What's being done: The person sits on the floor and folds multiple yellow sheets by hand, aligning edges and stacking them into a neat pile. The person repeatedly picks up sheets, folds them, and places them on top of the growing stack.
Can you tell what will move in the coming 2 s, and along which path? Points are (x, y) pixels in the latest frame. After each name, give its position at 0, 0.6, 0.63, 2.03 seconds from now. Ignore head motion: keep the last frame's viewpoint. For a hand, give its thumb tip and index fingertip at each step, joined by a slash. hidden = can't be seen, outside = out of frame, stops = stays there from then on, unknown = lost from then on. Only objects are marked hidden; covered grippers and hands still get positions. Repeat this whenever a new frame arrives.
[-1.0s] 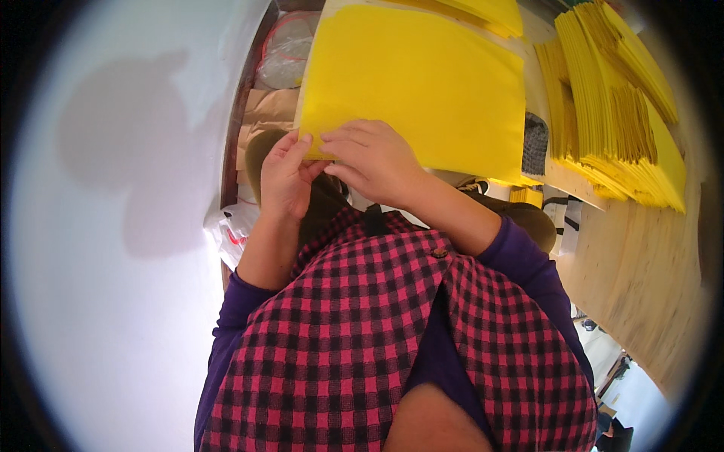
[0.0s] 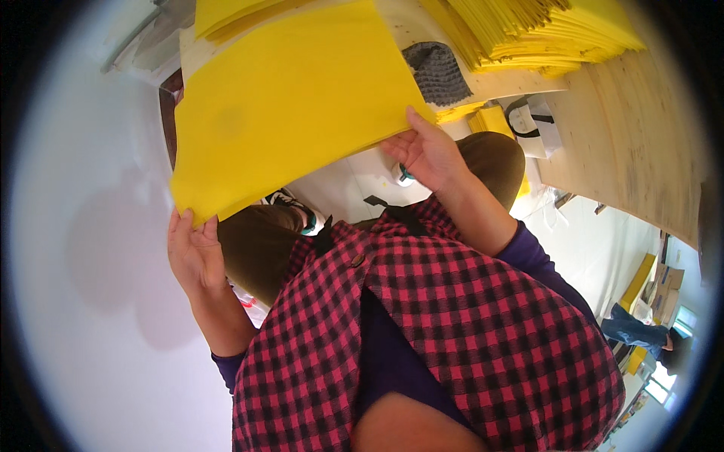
left hand: (185, 209)/(186, 191) (191, 194)/(208, 179) (190, 192)/(207, 177) (178, 113)/(175, 108)
right hand: (413, 107)/(389, 111) (416, 97)/(408, 103) (415, 93)/(408, 99) (399, 37)/(405, 31)

